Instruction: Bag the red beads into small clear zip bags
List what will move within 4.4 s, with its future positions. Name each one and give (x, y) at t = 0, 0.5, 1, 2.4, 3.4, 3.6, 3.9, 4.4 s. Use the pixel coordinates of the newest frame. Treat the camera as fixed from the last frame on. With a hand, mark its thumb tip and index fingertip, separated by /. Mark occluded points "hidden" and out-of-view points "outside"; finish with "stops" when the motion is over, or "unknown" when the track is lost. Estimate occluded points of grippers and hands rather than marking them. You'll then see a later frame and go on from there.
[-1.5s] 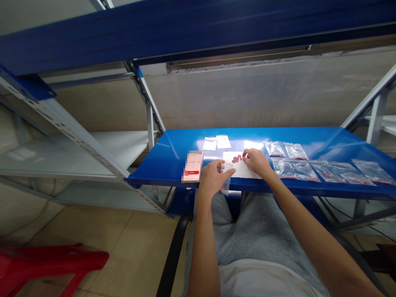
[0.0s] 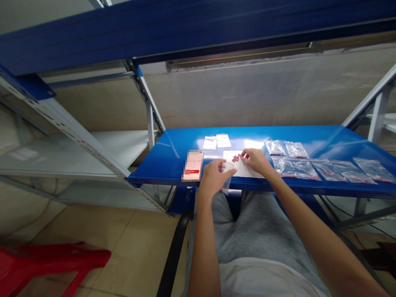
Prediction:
small clear zip bag: (227, 177) (228, 176) (228, 175) (228, 175) (234, 171) (237, 171) (242, 169) (246, 172)
red bead: (241, 157) (234, 160) (231, 163) hidden hidden hidden hidden hidden
left hand: (235, 170)/(228, 162) (237, 170)/(229, 162) (238, 169)/(231, 160) (238, 171)/(231, 160) (229, 161)/(227, 161) (230, 160)/(229, 159) (235, 160)/(234, 163) (241, 162)/(240, 165)
right hand: (243, 158)/(241, 158) (235, 158)/(236, 160) (234, 164)/(233, 168) (234, 161)/(232, 164) (242, 163)/(241, 163) (244, 160)/(243, 163) (247, 158)/(249, 165) (243, 161)/(244, 168)

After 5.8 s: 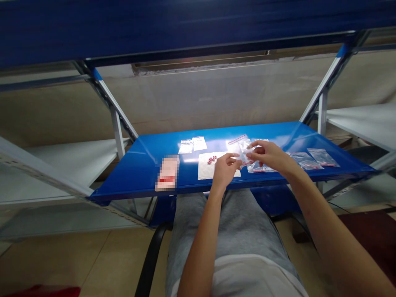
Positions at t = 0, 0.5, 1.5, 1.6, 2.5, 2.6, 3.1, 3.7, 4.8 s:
small clear zip bag: (240, 151) (281, 140) (277, 146) stops
small clear zip bag: (199, 144) (199, 144) (199, 144) (199, 144) (200, 143) (201, 144) (209, 144) (213, 167) (209, 171)
left hand: (242, 161)/(241, 157) (277, 144)/(274, 133) (253, 144)/(261, 141) (242, 143)/(251, 141) (199, 148)/(200, 148) (198, 146)/(200, 147) (207, 150)/(211, 148) (207, 160)/(208, 158) (221, 175)/(212, 163)
right hand: (246, 156)/(248, 152) (288, 142)/(285, 141) (289, 141)/(284, 139) (285, 140)/(280, 137) (203, 150)/(203, 150) (203, 150)/(203, 149) (213, 142)/(216, 135) (219, 160)/(219, 151) (212, 160)/(214, 172)

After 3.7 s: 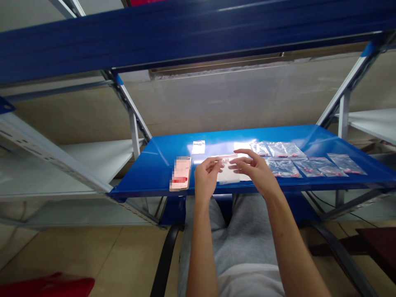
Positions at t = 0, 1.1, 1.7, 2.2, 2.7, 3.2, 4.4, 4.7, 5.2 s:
small clear zip bag: (228, 169) (224, 172) (218, 175) (217, 175) (222, 174) stops
left hand: (222, 162)/(223, 159) (236, 177)/(226, 165) (227, 179)/(219, 169) (225, 179)/(218, 170) (230, 176)/(223, 166) (230, 176)/(223, 165) (228, 177)/(221, 167) (227, 177)/(221, 167) (231, 176)/(224, 168)
right hand: (235, 162)/(234, 153) (228, 161)/(229, 174) (233, 158)/(227, 158) (230, 158)/(227, 159) (225, 164)/(225, 166) (231, 160)/(230, 162) (230, 160)/(227, 160) (229, 161)/(226, 161) (224, 168)/(225, 172)

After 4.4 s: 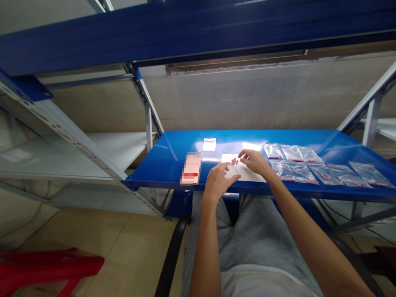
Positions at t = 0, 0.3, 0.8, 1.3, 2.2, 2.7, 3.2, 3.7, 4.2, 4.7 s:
right hand: (241, 159)/(238, 159) (239, 160)/(236, 160) (236, 167)/(236, 170) (238, 161)/(237, 161) (237, 165)/(235, 168) (238, 157)/(233, 157) (236, 158)/(234, 159) (231, 164)/(231, 167) (236, 160)/(233, 160) (234, 161)/(232, 162)

